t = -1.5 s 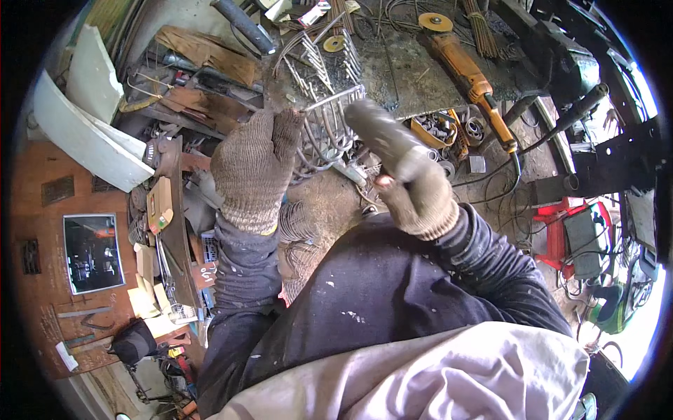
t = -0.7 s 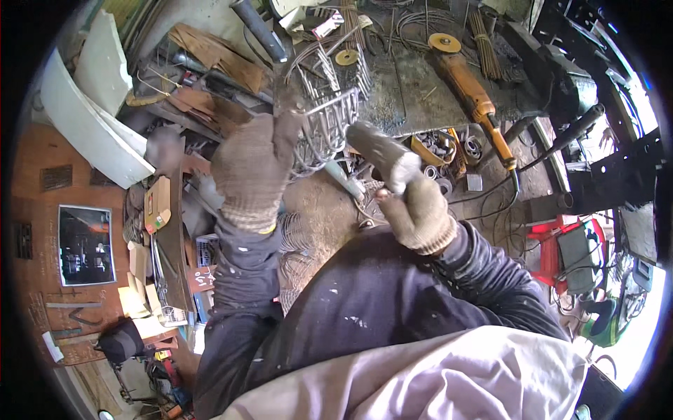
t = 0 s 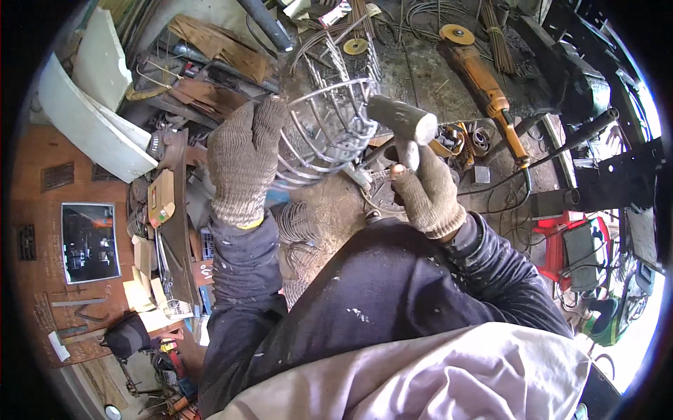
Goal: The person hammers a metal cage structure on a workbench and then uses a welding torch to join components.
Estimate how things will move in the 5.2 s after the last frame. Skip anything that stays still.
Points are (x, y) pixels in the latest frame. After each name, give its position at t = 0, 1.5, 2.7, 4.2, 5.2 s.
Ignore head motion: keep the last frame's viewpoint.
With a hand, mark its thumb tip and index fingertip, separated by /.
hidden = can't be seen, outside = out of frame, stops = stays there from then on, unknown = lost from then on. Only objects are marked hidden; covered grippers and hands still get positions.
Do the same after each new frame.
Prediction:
curved metal wire cage: (324, 132) (335, 126) (328, 121) (365, 135) (342, 126)
steel hammer with cylindrical head: (405, 134) (405, 136) (415, 136) (420, 163) (430, 118)
left hand: (281, 106)/(264, 107) (309, 118)/(284, 124) (292, 109)/(270, 121) (335, 127)/(325, 118) (291, 115)/(281, 113)
right hand: (391, 175)/(394, 148) (395, 164)/(396, 141) (397, 166)/(396, 144) (399, 183)/(401, 156) (403, 148)/(409, 138)

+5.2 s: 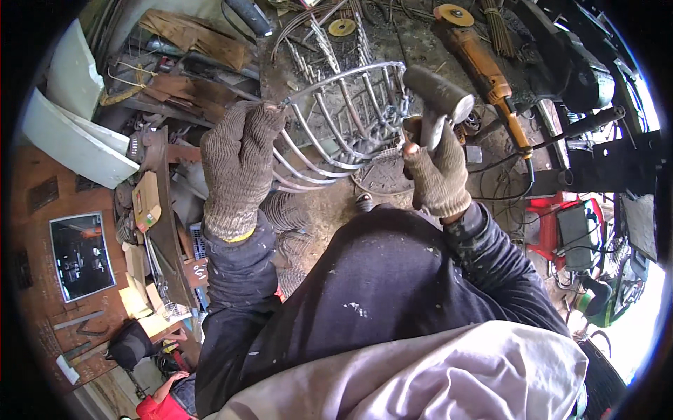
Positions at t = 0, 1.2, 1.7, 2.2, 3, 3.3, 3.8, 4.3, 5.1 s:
curved metal wire cage: (336, 126) (343, 130) (315, 112) (336, 145) (362, 146) (360, 142) (360, 145) (364, 150) (340, 118)
steel hammer with cylindrical head: (434, 111) (421, 146) (398, 142) (441, 109) (428, 126) (422, 130) (414, 129) (422, 131) (424, 139)
left hand: (276, 116)/(264, 114) (299, 130)/(287, 127) (278, 117)/(261, 120) (254, 144)/(246, 140) (270, 158)/(288, 129) (267, 132)/(274, 114) (224, 111)/(279, 110) (295, 164)/(294, 134) (305, 125)/(278, 128)
right hand: (405, 147)/(409, 132) (404, 185)/(399, 147) (391, 181)/(392, 156) (412, 137)/(418, 112) (438, 136)/(417, 120) (442, 125)/(409, 129) (437, 125)/(406, 127) (436, 134)/(406, 128) (411, 170)/(409, 131)

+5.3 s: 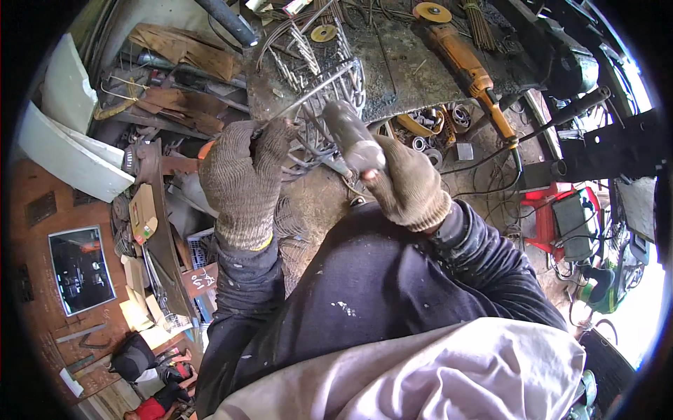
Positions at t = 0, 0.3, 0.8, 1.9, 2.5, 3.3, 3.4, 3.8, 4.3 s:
curved metal wire cage: (318, 115) (309, 114) (305, 120) (303, 110) (300, 120) (289, 123) (293, 126) (297, 127) (301, 125)
steel hammer with cylindrical head: (357, 144) (467, 196) (361, 135) (434, 154) (356, 123) (377, 127) (382, 124) (389, 131) (339, 137)
left hand: (289, 123)/(263, 129) (288, 119)/(261, 124) (279, 119)/(252, 129) (269, 115)/(249, 125) (262, 119)/(244, 128) (240, 126)/(231, 140) (238, 129)/(231, 141) (241, 131)/(238, 139) (271, 133)/(256, 134)
right hand: (361, 175)/(366, 139) (370, 153)/(369, 126) (357, 168)/(365, 135) (380, 166)/(366, 133) (354, 161)/(361, 131) (369, 162)/(376, 145) (374, 160)/(375, 141) (380, 170)/(376, 136) (349, 171)/(361, 138)

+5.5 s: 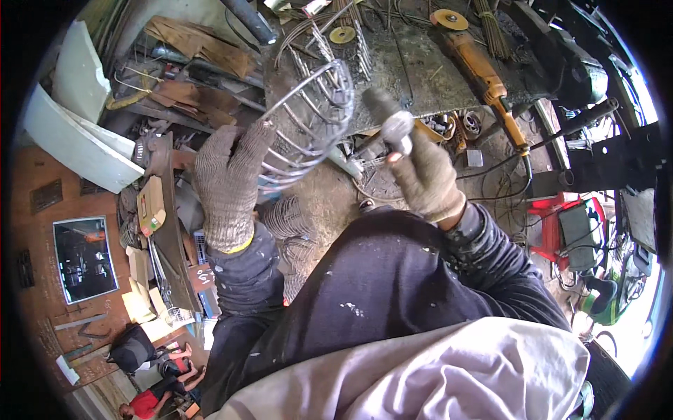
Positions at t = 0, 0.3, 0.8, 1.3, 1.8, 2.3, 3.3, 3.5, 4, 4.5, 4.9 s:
curved metal wire cage: (303, 126) (338, 147) (358, 149) (360, 151) (339, 128) (324, 111) (330, 123) (335, 127) (333, 128) (327, 127) (320, 122)
steel hammer with cylindrical head: (393, 128) (438, 107) (439, 107) (437, 108) (365, 144) (393, 147) (407, 142) (401, 139) (384, 129) (377, 137) (363, 130)
left hand: (264, 130)/(254, 137) (259, 145)/(261, 151) (275, 143)/(271, 137) (313, 142)/(301, 128) (302, 116)/(283, 120) (287, 102)/(269, 108) (272, 109)/(261, 99) (275, 111)/(267, 97) (295, 105)/(278, 116) (287, 105)/(268, 118) (299, 110)/(281, 110)
right hand: (384, 154)/(391, 133) (426, 102)/(418, 106) (429, 113)/(417, 107) (425, 111)/(421, 109) (371, 177)/(380, 152) (378, 172)/(388, 149) (396, 172)/(394, 142) (392, 174)/(391, 144) (380, 166)/(390, 143) (375, 171)/(383, 143) (371, 164)/(384, 139)

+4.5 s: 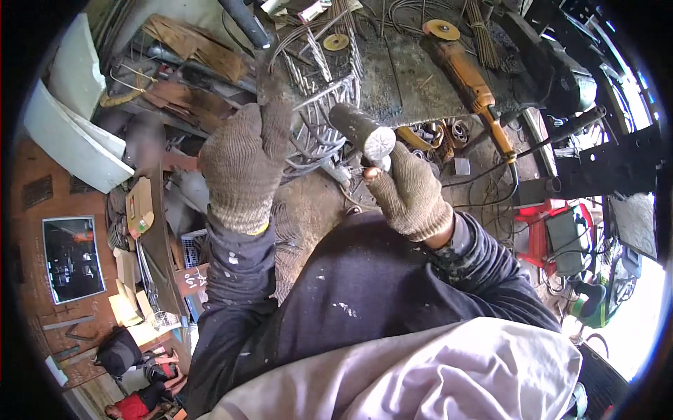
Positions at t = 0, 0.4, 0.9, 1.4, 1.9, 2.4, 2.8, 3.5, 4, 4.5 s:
curved metal wire cage: (318, 128) (311, 122) (322, 129) (314, 118) (325, 136) (354, 142) (357, 149) (344, 129) (334, 125) (325, 124)
steel hammer with cylindrical head: (367, 139) (353, 132) (421, 142) (452, 170) (428, 114) (427, 115) (426, 110) (380, 164) (369, 200) (371, 187)
left hand: (279, 105)/(260, 117) (291, 111)/(273, 109) (283, 110)/(267, 121) (277, 106)/(257, 107) (259, 111)/(252, 124) (303, 124)/(291, 130) (300, 127)/(288, 139) (317, 136)/(293, 136) (322, 133)/(289, 139) (308, 124)/(281, 136)
right hand: (364, 172)/(372, 145) (360, 166)/(373, 141) (407, 174)/(394, 144) (403, 193)/(394, 142) (415, 122)/(405, 128) (420, 114)/(408, 117) (418, 113)/(410, 111) (384, 187)/(389, 149) (371, 215)/(372, 164) (373, 203)/(375, 163)

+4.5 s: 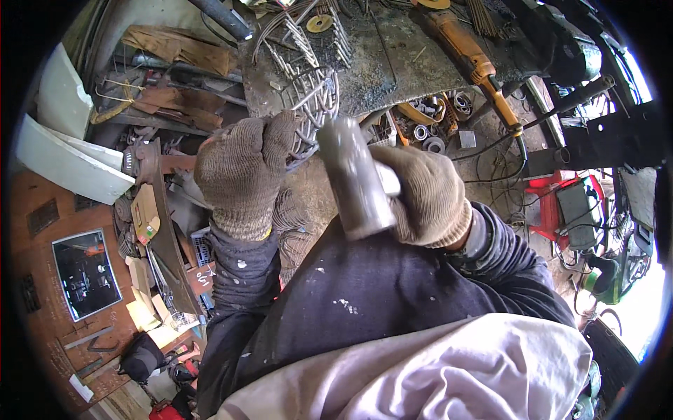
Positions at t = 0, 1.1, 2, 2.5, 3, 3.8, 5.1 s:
curved metal wire cage: (309, 115) (301, 122) (302, 122) (287, 122) (296, 110) (294, 117) (345, 139)
steel hammer with cylindrical head: (364, 178) (361, 130) (353, 150) (361, 131) (339, 119) (381, 96) (420, 93)
left hand: (291, 119)/(266, 134) (277, 124)/(255, 140) (277, 122)/(257, 132) (238, 129)/(230, 118) (274, 123)/(252, 130) (250, 125)/(226, 131) (257, 134)/(253, 118)
right hand: (367, 196)/(367, 152) (373, 153)/(385, 136) (365, 178)/(374, 133) (371, 158)/(385, 133) (358, 149)/(369, 134) (381, 131)/(376, 132) (405, 104)/(403, 91)

